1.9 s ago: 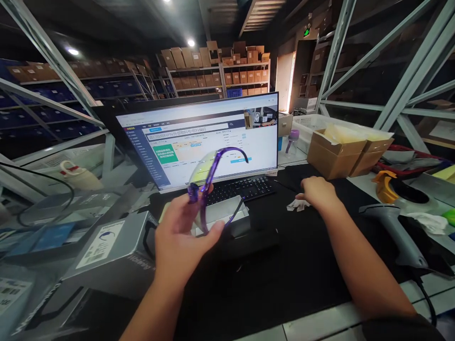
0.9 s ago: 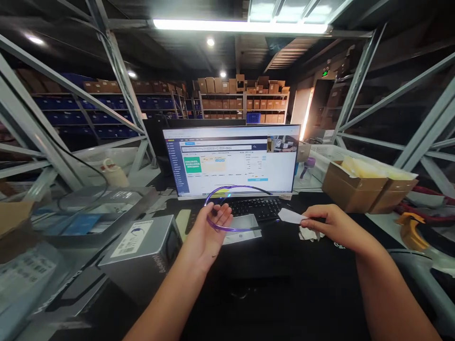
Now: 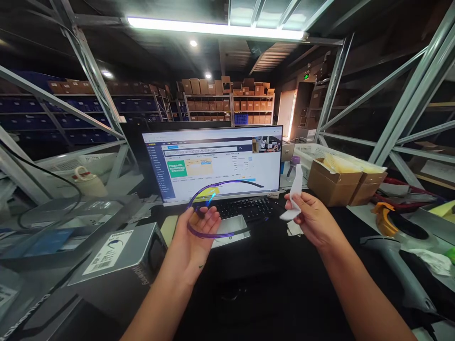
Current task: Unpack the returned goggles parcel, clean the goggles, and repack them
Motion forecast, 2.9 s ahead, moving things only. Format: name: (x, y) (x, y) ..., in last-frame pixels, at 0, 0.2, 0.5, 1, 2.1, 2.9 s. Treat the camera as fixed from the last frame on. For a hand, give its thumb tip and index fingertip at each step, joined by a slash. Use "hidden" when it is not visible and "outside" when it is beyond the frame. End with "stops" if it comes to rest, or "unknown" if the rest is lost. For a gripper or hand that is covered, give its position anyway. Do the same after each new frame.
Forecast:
purple goggles: (210, 201) (213, 204) (214, 204) (218, 206) (216, 205) (230, 204)
white protective sleeve: (294, 193) (295, 193) (295, 198) (290, 206) (273, 223) (270, 223)
left hand: (194, 209)/(204, 208) (197, 210)/(207, 210) (198, 211)/(208, 210) (203, 212)/(213, 212) (208, 214)/(211, 214) (244, 235)/(233, 223)
right hand: (290, 194)/(283, 198) (292, 194)/(287, 197) (294, 196)/(285, 202) (288, 203)/(279, 208) (264, 238)/(262, 218) (251, 228)/(251, 218)

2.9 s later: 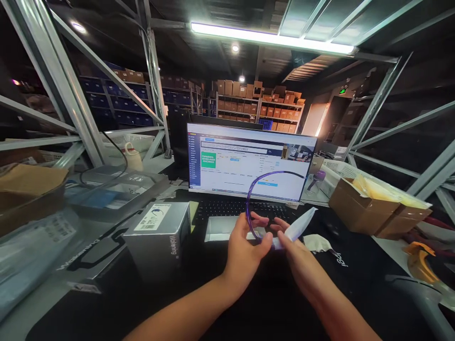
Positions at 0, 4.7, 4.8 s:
purple goggles: (259, 201) outside outside
white protective sleeve: (296, 228) hidden outside
left hand: (269, 233)/(260, 219) outside outside

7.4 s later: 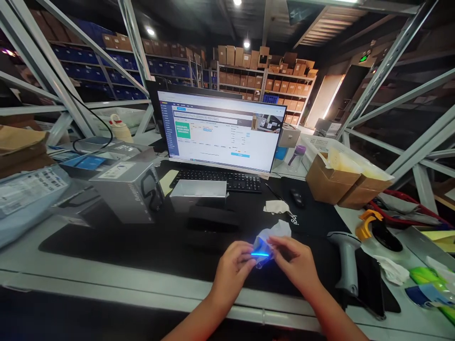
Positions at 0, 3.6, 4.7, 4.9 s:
white protective sleeve: (272, 240) (270, 262) (267, 258) (268, 253)
grey drawstring pouch: hidden (336, 190) (217, 225) (219, 224)
left hand: (255, 260)/(256, 255) (238, 259)/(242, 243) (209, 241)/(213, 240) (205, 241)/(214, 237)
right hand: (274, 248)/(267, 240) (357, 160)/(356, 174) (271, 290)/(273, 268) (265, 283)/(265, 255)

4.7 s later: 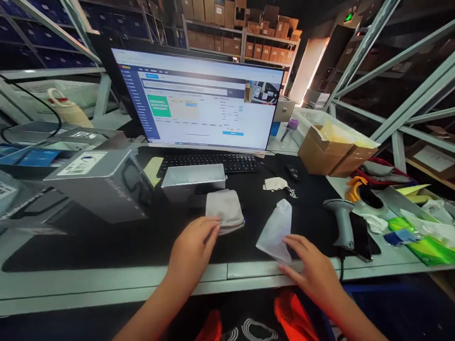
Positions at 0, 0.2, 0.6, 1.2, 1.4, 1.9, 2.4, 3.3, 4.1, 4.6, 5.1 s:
white protective sleeve: (276, 232) (275, 227) (273, 226) (283, 219) (289, 225) (282, 222) (294, 228) (287, 236) hidden hidden hidden
grey drawstring pouch: (224, 210) (225, 209) (224, 209) (234, 203) (238, 206) (239, 204) (243, 200) (261, 209) (272, 214) (275, 218) (283, 225)
left hand: (218, 227)/(222, 225) (214, 228)/(222, 222) (214, 234)/(226, 223) (222, 217)/(237, 196) (229, 220)/(247, 205) (236, 225)/(253, 211) (242, 222)/(259, 204) (271, 241)/(295, 230) (271, 250)/(287, 234) (269, 258)/(270, 243) (243, 256)/(240, 267)
right hand: (282, 258)/(282, 239) (274, 253)/(271, 229) (274, 247)/(264, 236) (296, 242)/(290, 229) (301, 241)/(309, 218) (299, 236)/(291, 222) (310, 241)/(309, 219) (281, 229)/(274, 208) (289, 228)/(284, 233) (284, 236)/(282, 236) (332, 225)/(323, 225)

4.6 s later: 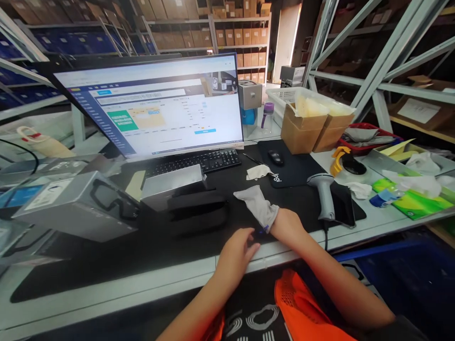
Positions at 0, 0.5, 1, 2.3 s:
grey drawstring pouch: (258, 207) (261, 213) (266, 212) (204, 226)
black goggles case: (198, 214) (198, 214) (198, 214) (185, 227)
left hand: (255, 245)/(255, 232) (226, 249)/(227, 259) (235, 244)/(237, 249) (189, 242)/(197, 241)
right hand: (269, 222)/(268, 222) (306, 203)/(299, 204) (288, 192)/(286, 186) (205, 230)/(202, 219)

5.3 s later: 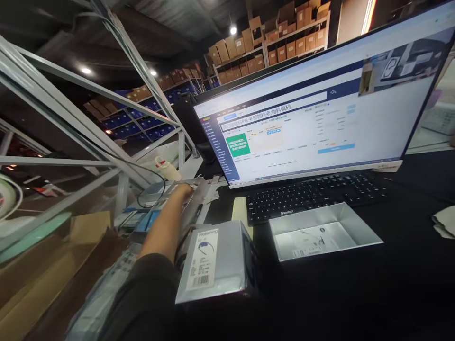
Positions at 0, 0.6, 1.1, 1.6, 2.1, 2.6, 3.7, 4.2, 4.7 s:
black goggles case: hidden outside outside outside outside outside outside (381, 297) (375, 306)
small flat grey packet: hidden hidden (171, 169) hidden outside outside hidden hidden hidden

